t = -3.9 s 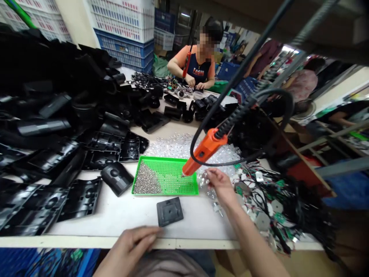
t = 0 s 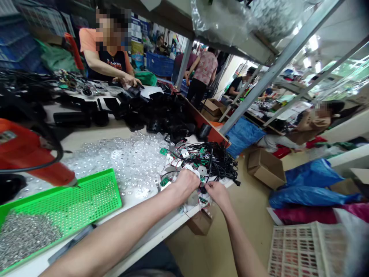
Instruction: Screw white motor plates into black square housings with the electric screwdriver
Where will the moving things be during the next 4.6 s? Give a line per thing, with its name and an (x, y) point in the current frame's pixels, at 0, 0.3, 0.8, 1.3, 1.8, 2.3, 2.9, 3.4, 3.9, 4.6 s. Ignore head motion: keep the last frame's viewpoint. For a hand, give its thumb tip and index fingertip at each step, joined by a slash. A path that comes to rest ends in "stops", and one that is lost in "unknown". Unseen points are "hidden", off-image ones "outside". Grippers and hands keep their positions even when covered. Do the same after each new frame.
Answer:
white motor plate with circuit board and cord: hidden hidden hidden (168, 137) (139, 199) (99, 225) (91, 224) (90, 252) (86, 272) outside
left hand: (191, 182)/(192, 184) (185, 166)/(180, 169) (168, 118)/(175, 124) (187, 121)/(191, 106) (144, 195)/(152, 198) (75, 235)/(90, 241) (86, 225)/(99, 229) (83, 257)/(90, 267) (83, 270)/(101, 263) outside
right hand: (204, 184)/(206, 192) (206, 177)/(209, 185) (195, 160)/(197, 165) (183, 126)/(172, 122) (181, 116)/(170, 111) (149, 170)/(142, 179) (102, 264)/(110, 246) (128, 261)/(113, 255) (112, 270)/outside outside

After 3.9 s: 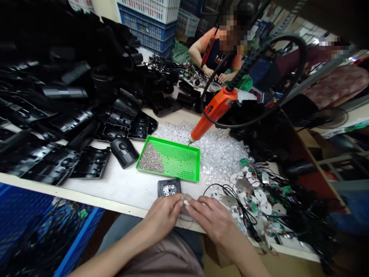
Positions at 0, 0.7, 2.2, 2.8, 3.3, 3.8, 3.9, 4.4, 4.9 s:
white motor plate with circuit board and cord: (184, 203) (166, 201) (169, 190) (170, 190) (166, 190) (169, 189) stops
left hand: (185, 201)/(190, 206) (166, 199)/(170, 204) unknown
right hand: (201, 218)/(185, 208) (179, 214)/(169, 192) (174, 199)/(168, 178) (171, 195)/(171, 180) (172, 195)/(168, 178) (172, 196)/(171, 178) (173, 196)/(171, 178) (173, 211)/(172, 206) (172, 207)/(169, 204)

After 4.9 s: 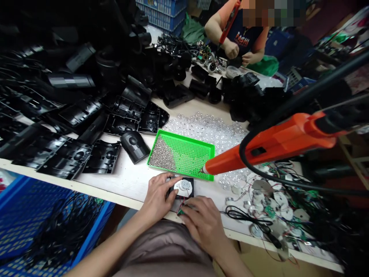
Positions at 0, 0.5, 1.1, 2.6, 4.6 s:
orange electric screwdriver: (271, 145) (271, 145) (271, 145) (238, 144) hidden
left hand: (174, 188)/(182, 177) (175, 189)/(182, 177) (178, 196)/(178, 180) (182, 189)/(184, 179) (182, 189)/(185, 181)
right hand: (186, 208)/(183, 204) (190, 196)/(187, 188) (192, 195)/(186, 187) (212, 150)/(215, 133) unknown

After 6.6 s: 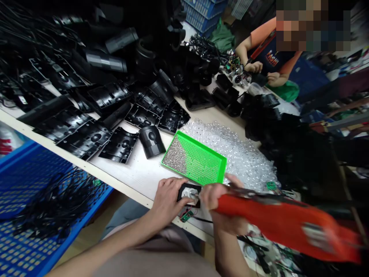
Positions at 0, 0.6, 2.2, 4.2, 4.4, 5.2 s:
orange electric screwdriver: (283, 222) (243, 177) (295, 237) hidden (256, 207) (292, 103)
white motor plate with circuit board and cord: (190, 195) (190, 195) (190, 195) (190, 193) (190, 194) (199, 190)
right hand: (253, 208)/(236, 172) (223, 178)/(216, 163) (265, 214)/(246, 176) unknown

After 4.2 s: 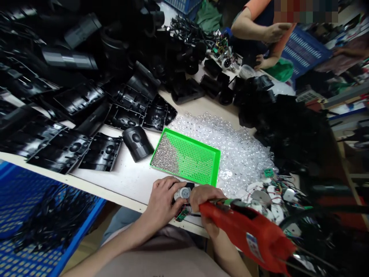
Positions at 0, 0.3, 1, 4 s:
orange electric screwdriver: hidden (249, 204) (280, 86) (280, 86)
white motor plate with circuit board and cord: (183, 194) (184, 195) (191, 190) hidden
left hand: (183, 196)/(187, 185) (185, 197)/(186, 184) (182, 203)/(183, 179) (192, 226)/(192, 227)

